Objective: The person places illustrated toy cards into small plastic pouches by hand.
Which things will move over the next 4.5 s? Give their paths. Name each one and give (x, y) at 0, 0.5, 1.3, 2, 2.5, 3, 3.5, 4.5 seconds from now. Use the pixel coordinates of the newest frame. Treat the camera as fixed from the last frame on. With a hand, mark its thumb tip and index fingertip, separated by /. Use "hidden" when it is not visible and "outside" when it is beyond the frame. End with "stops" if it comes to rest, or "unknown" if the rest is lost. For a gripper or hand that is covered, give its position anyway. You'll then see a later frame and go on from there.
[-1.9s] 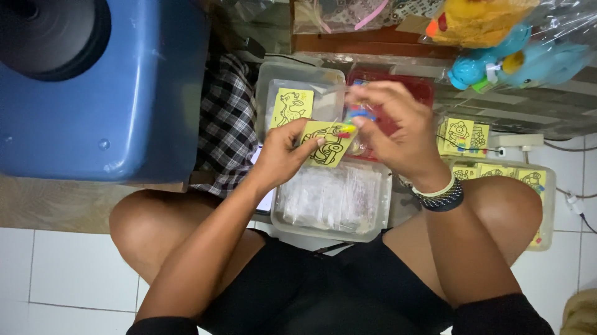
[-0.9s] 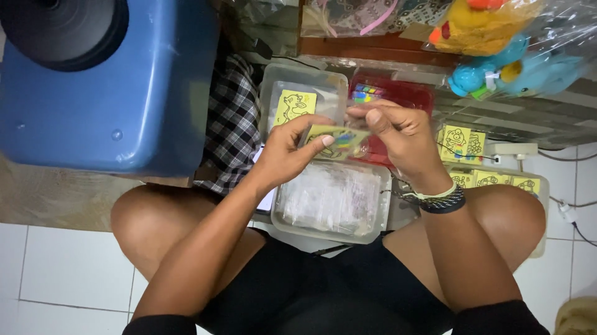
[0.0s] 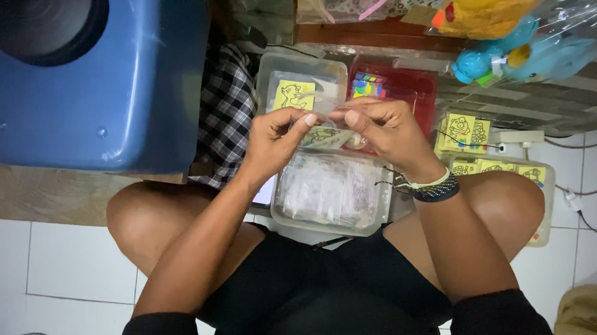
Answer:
yellow car card in clear pouch: (325, 138) (320, 138) (315, 127) (319, 127) (322, 118) (326, 108) (326, 108) (330, 102)
strip of colorful packets: (319, 147) (310, 152) (311, 145) (317, 144) (321, 143) (328, 135) (324, 136) (334, 131)
left hand: (312, 119)/(318, 122) (303, 111)/(310, 102) (303, 116)/(304, 92) (306, 113)/(303, 113) (307, 113)/(305, 114) (318, 129)/(316, 113) (311, 122)/(311, 104) (322, 139)/(319, 124)
right hand: (345, 115)/(335, 117) (346, 116)/(344, 119) (341, 117)/(344, 85) (343, 113)/(346, 110) (345, 115)/(352, 105) (351, 102)/(357, 100) (351, 99)/(357, 97) (355, 98)/(360, 97)

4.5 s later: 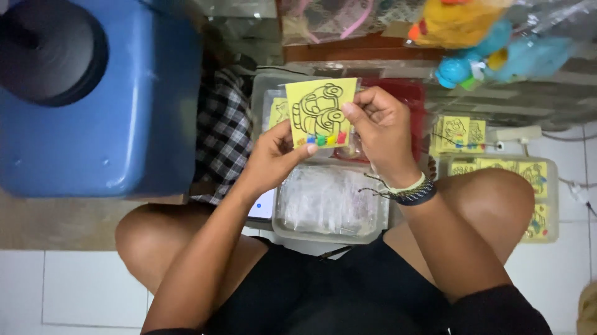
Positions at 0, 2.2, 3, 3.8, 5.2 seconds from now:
yellow car card in clear pouch: (321, 113) (544, 179) stops
strip of colorful packets: (326, 140) (499, 231) hidden hidden hidden
clear plastic pouch: hidden hidden (339, 163) (338, 135) (331, 138)
left hand: (316, 148)/(312, 134) (280, 195)/(285, 175) (327, 182)/(330, 176) (323, 161)/(322, 148) (320, 146)/(317, 138)
right hand: (344, 107)/(348, 106) (468, 186)/(476, 185) outside (355, 131)/(354, 124) (345, 141)/(347, 111)

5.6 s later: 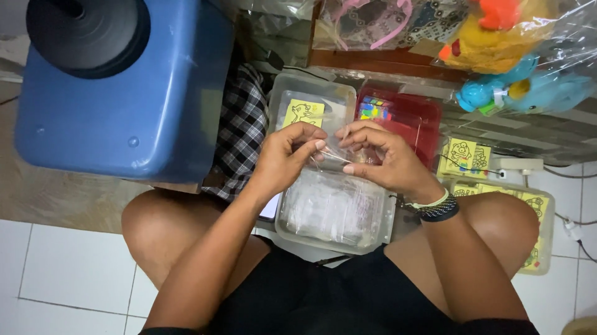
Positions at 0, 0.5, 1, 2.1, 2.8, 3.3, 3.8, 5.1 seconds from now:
clear plastic pouch: (332, 154) (348, 173) (340, 163) (329, 145) (308, 95) (305, 90) (306, 92) (329, 148)
yellow deer card: (304, 114) (304, 114) (304, 114) (304, 114) (304, 114) (304, 114) (304, 114) (370, 106)
left hand: (322, 145)/(326, 137) (338, 176)/(349, 155) (332, 164)/(341, 149) (320, 148)/(321, 138) (297, 121)/(298, 108) (285, 122)/(286, 108) (289, 120)/(289, 107) (320, 153)/(323, 142)
right hand: (342, 170)/(345, 152) (348, 174)/(342, 129) (344, 163)/(353, 155) (340, 153)/(346, 129) (367, 127)/(365, 119) (327, 121)/(317, 103) (304, 118)/(302, 121) (402, 101)/(413, 99)

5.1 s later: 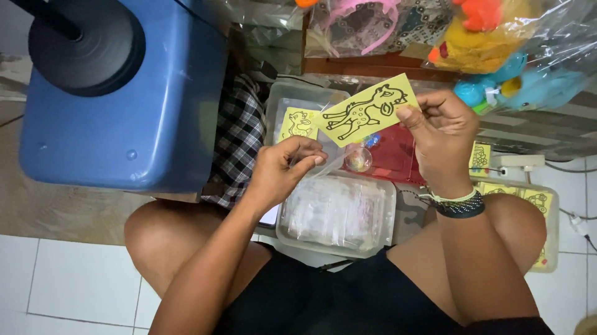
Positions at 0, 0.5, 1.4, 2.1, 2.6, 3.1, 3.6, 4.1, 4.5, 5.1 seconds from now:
clear plastic pouch: (328, 154) (322, 152) (323, 150) (336, 115) (333, 112) (334, 108) (327, 141) (310, 128) (297, 122) (300, 126)
yellow deer card: (368, 111) (355, 119) (313, 159) (327, 119) (318, 119) (323, 113) (323, 150) (303, 145) (289, 142) (290, 145)
left hand: (320, 159)/(323, 148) (318, 162)/(321, 151) (312, 158)/(312, 148) (304, 136)/(298, 127) (307, 137)/(299, 127) (308, 137)/(299, 123) (320, 156)/(306, 122) (311, 145)/(300, 139) (304, 140)/(292, 137) (303, 142)/(295, 141)
right hand: (398, 105)/(409, 103) (392, 104)/(397, 93) (329, 156)/(330, 138) (366, 117)/(376, 118) (379, 109)/(390, 102) (356, 121)/(358, 119) (352, 131)/(356, 129) (381, 123)/(380, 119) (371, 144)/(378, 133) (372, 136)/(369, 132)

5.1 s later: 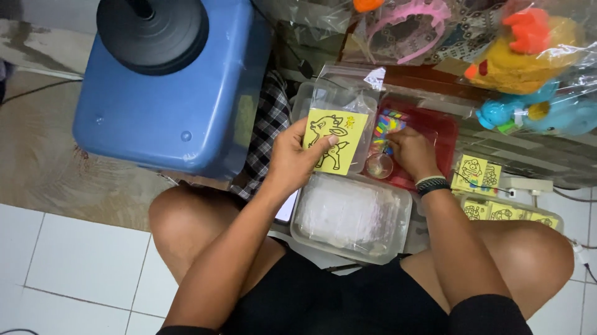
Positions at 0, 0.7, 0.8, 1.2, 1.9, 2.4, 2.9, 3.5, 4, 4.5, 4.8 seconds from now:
clear plastic pouch: (338, 125) (341, 125) (340, 126) (352, 131) (364, 153) (359, 154) (355, 139) (362, 153) (371, 152) (364, 146) (352, 151)
yellow deer card: (333, 141) (335, 140) (334, 141) (343, 147) (358, 160) (352, 163) (348, 149) (359, 157) (371, 162) (360, 157) (352, 152)
strip of colorful packets: (387, 140) (417, 120) (419, 120) (440, 113) (392, 140) (378, 149) (369, 138) (364, 154) (359, 168) (349, 166) (338, 160)
left hand: (339, 140)/(331, 139) (340, 141)/(333, 138) (340, 141)/(333, 137) (341, 149)/(336, 143) (352, 165)/(354, 154) (352, 162)/(352, 152) (350, 152)/(346, 142) (354, 157)/(353, 138) (349, 148)/(344, 105) (342, 146)/(348, 128) (336, 138)/(342, 123)
right hand: (391, 145)/(388, 141) (425, 130)/(428, 120) (430, 129)/(431, 119) (450, 120)/(455, 112) (391, 140)/(397, 132) (375, 146)/(379, 135) (402, 128)/(423, 93) (379, 147)/(374, 147) (397, 124)/(387, 139) (386, 131)/(409, 90) (372, 147)/(372, 127)

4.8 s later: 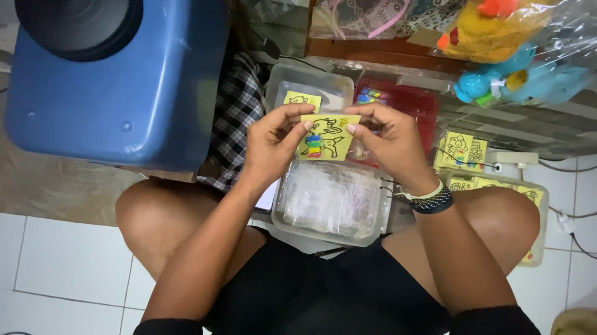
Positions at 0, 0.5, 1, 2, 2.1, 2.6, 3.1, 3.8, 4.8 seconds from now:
clear plastic pouch: (328, 136) (328, 136) (327, 132) (330, 110) (330, 110) (344, 108) (513, 84) (505, 272) (467, 207)
yellow deer card: (328, 137) (328, 137) (327, 133) (327, 111) (328, 111) (343, 109) (513, 84) (505, 272) (467, 207)
strip of colorful packets: (314, 146) (316, 146) (318, 146) (321, 129) (321, 128) (341, 131) (489, 113) (493, 283) (483, 219)
left hand: (310, 123)/(314, 107) (308, 123)/(306, 118) (316, 126)/(311, 122) (311, 122)/(303, 120) (313, 121)/(305, 119) (328, 143)/(322, 128) (313, 185)/(321, 171) (306, 182)/(305, 165) (300, 192)/(303, 178)
right hand: (348, 130)/(347, 109) (344, 127)/(349, 126) (349, 122)/(354, 116) (352, 112)/(356, 111) (353, 112)/(356, 110) (370, 104)/(371, 101) (532, 107)/(523, 108) (495, 281)/(494, 281) (445, 213)/(459, 208)

